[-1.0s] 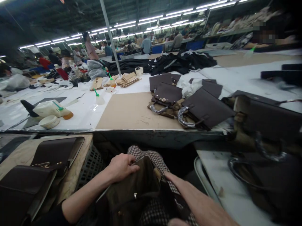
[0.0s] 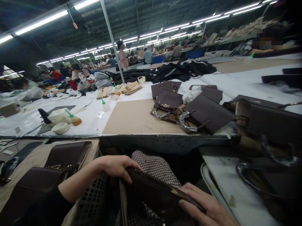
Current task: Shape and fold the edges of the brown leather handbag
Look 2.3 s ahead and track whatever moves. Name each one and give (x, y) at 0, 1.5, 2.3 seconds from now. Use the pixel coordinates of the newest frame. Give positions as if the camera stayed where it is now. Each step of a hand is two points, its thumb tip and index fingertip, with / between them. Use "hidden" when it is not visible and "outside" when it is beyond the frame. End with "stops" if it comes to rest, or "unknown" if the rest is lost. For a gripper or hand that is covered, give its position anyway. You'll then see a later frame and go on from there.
brown leather handbag with olive lining: (158, 200) (158, 191) (160, 190)
left hand: (132, 188)/(145, 179) (138, 183)/(146, 180) (141, 182)/(147, 180)
right hand: (182, 202)/(174, 198) (180, 179)/(174, 179) (177, 176)/(183, 173)

